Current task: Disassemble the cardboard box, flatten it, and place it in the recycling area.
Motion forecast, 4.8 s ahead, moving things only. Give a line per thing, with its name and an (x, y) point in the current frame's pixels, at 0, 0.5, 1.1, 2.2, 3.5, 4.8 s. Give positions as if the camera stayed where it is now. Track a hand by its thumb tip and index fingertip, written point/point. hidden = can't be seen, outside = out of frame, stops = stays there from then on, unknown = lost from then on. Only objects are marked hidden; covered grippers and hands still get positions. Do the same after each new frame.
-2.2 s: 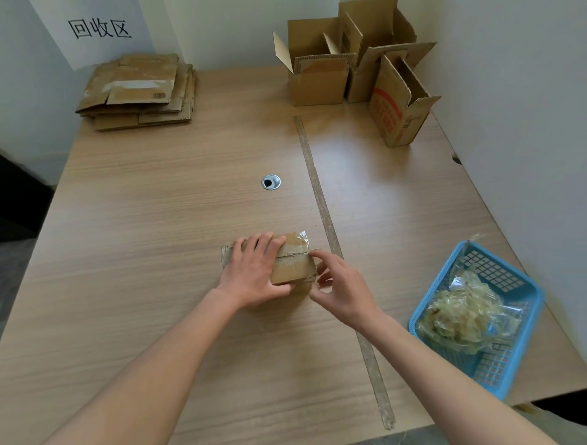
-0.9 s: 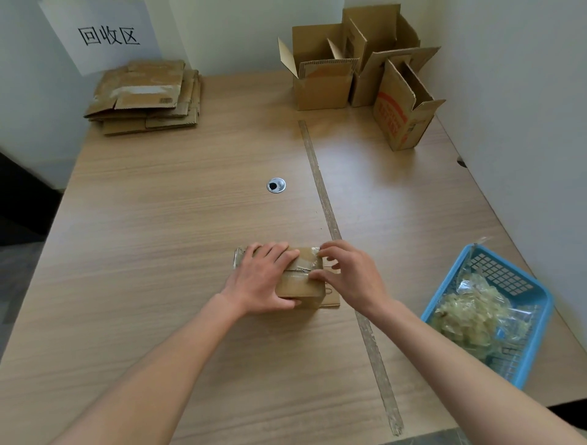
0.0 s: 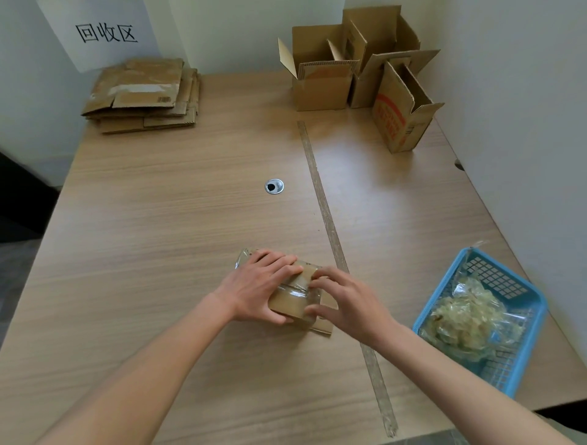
small cardboard box with pink label: (284, 291) (286, 293) (279, 278) (287, 281) (336, 282) (338, 280)
left hand: (290, 322)/(297, 268) (285, 321)/(294, 273) (313, 300)/(295, 262) (301, 311)/(307, 264) (359, 312)/(358, 265) (354, 323)/(365, 261)
right hand: (308, 302)/(313, 287) (327, 268)/(329, 275) (309, 290)/(316, 281) (331, 293)/(324, 291) (473, 309)/(470, 307) (350, 285)/(351, 277)

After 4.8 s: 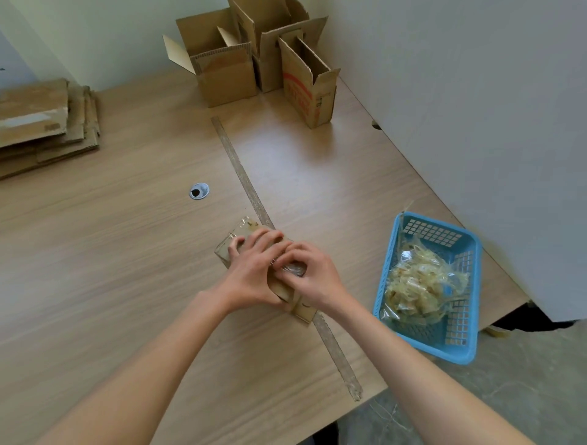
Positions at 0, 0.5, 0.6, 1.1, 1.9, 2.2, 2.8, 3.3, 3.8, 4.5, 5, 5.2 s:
small cardboard box with pink label: (266, 269) (269, 259) (269, 256) (268, 250) (275, 264) (280, 275) (283, 270) (283, 268) (283, 261) (288, 263) (286, 270) (280, 280)
strip of clear packing tape: (314, 266) (314, 266) (314, 266) (314, 266) (314, 266) (314, 266) (314, 266) (314, 266) (314, 266) (321, 259) (304, 248) (287, 266)
left hand: (292, 307)/(292, 243) (305, 294)/(287, 232) (305, 289)/(287, 228) (302, 279)/(280, 221) (304, 304)/(292, 240) (303, 313)/(298, 248) (313, 305)/(301, 241) (315, 303)/(301, 241) (321, 293)/(303, 236) (320, 296)/(303, 237) (307, 304)/(303, 241) (301, 283)/(265, 223)
right hand: (277, 271)/(276, 263) (305, 278)/(311, 254) (301, 274)/(307, 250) (296, 262)/(302, 239) (305, 277)/(316, 251) (307, 264)/(317, 262) (314, 282)/(323, 270) (321, 281)/(322, 274) (324, 271)/(325, 270) (328, 268)/(329, 263) (308, 243)/(309, 241) (303, 261)/(305, 260)

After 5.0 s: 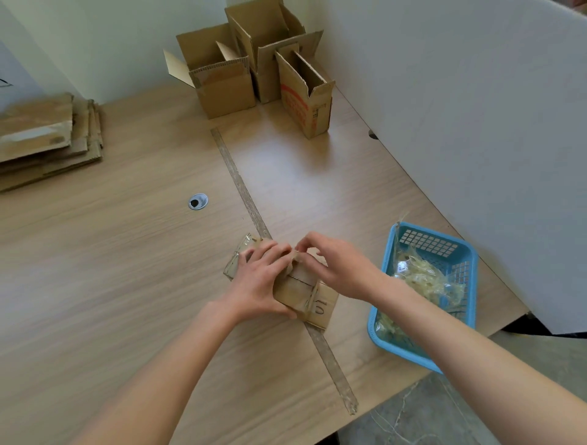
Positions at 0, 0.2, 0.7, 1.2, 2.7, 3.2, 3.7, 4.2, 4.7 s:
small cardboard box with pink label: (280, 282) (273, 291) (255, 300) (259, 318) (242, 305) (242, 310) (242, 309) (242, 312) (243, 315)
strip of clear packing tape: (292, 263) (277, 280) (241, 308) (265, 245) (296, 283) (286, 280) (279, 290) stops
left hand: (300, 316)/(297, 253) (294, 295)/(259, 235) (272, 315)/(244, 259) (261, 349)/(249, 262) (276, 299)/(268, 263) (275, 301)/(268, 266) (270, 298)/(267, 266) (272, 301)/(271, 270) (272, 303)/(273, 271)
right hand: (301, 256)/(302, 253) (296, 272)/(298, 272) (275, 318)/(280, 316) (294, 213)/(297, 218) (306, 281)/(310, 286) (312, 297)/(295, 279) (289, 323)/(290, 318) (288, 324)/(290, 319) (292, 325)/(296, 325)

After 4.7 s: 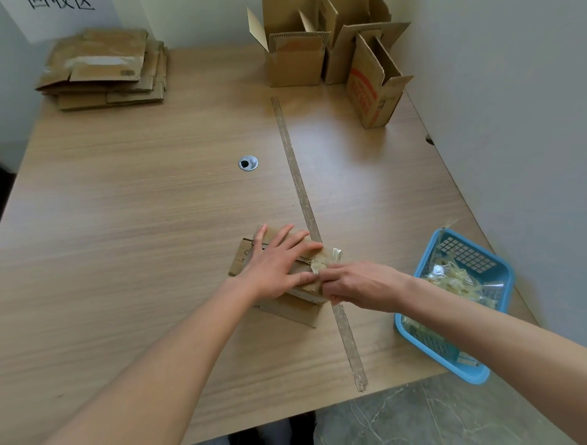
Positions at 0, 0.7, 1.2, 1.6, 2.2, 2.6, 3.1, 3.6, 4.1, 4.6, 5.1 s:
blue plastic basket of tape scraps: (455, 301) (455, 301) (455, 301) (455, 301) (455, 301) (455, 301) (455, 301) (445, 264) (438, 254) stops
strip of clear packing tape: (321, 264) (330, 259) (338, 255) (389, 245) (453, 294) (452, 299) hidden hidden hidden hidden hidden
left hand: (315, 271)/(320, 242) (319, 276)/(319, 241) (335, 290)/(319, 241) (318, 308)/(317, 253) (332, 303)/(325, 253) (332, 302)/(326, 253) (332, 301)/(326, 254) (332, 301)/(326, 253) (336, 302)/(328, 252) (291, 262)/(248, 228) (244, 251)/(227, 221)
right hand: (330, 296)/(335, 297) (340, 268)/(336, 252) (349, 256)/(347, 257) (402, 246)/(408, 228) (448, 316)/(444, 318) (463, 320)/(463, 331) (421, 383)/(431, 295) (411, 320)/(392, 267) (398, 301)/(386, 253) (322, 253)/(316, 232) (286, 276)/(303, 237)

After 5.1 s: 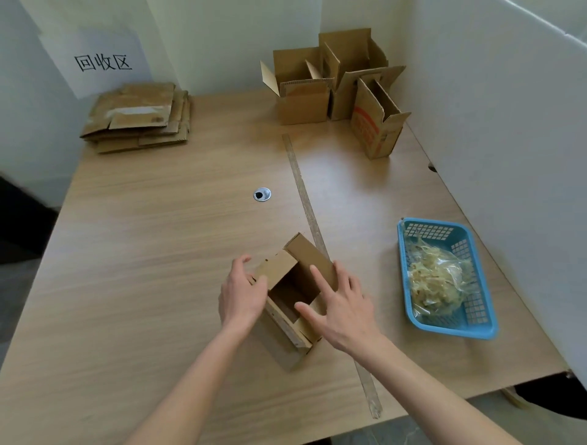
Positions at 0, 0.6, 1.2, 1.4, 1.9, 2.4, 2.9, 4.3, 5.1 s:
small cardboard box with pink label: (292, 298) (294, 289) (290, 273) (282, 282) (276, 283) (268, 290) (274, 299) (273, 299) (114, 298)
left hand: (260, 277)/(244, 249) (250, 259)/(251, 264) (229, 302)/(228, 284) (260, 283)/(254, 261) (276, 289)/(271, 262) (265, 267)/(252, 246) (261, 286)/(249, 257) (252, 302)/(230, 278) (100, 302)/(51, 265)
right hand: (299, 299)/(313, 263) (325, 296)/(353, 254) (353, 306)/(312, 274) (341, 321)/(308, 290) (301, 267)/(310, 244) (293, 283)/(282, 271) (309, 261)/(317, 250) (295, 312)/(312, 277) (147, 300)/(158, 247)

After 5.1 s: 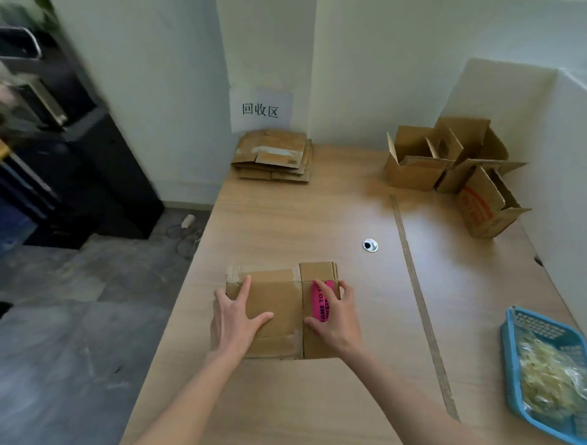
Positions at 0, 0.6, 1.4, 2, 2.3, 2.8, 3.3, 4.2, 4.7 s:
small cardboard box with pink label: (283, 310) (90, 241) (151, 134) (209, 114) (244, 124) (265, 151) (268, 157) (261, 140) (261, 140)
left hand: (274, 310)/(246, 272) (66, 236)/(34, 194) (139, 126)/(128, 94) (203, 109)/(200, 88) (238, 117)/(234, 102) (267, 143)/(261, 139) (268, 156)/(269, 146) (238, 100)/(253, 83) (200, 106)/(237, 68)
right hand: (304, 319)/(317, 279) (110, 247)/(137, 205) (166, 144)/(189, 119) (219, 122)/(241, 105) (253, 126)/(271, 115) (277, 142)/(291, 142) (276, 148)/(288, 141) (241, 105)/(263, 86) (196, 131)/(249, 93)

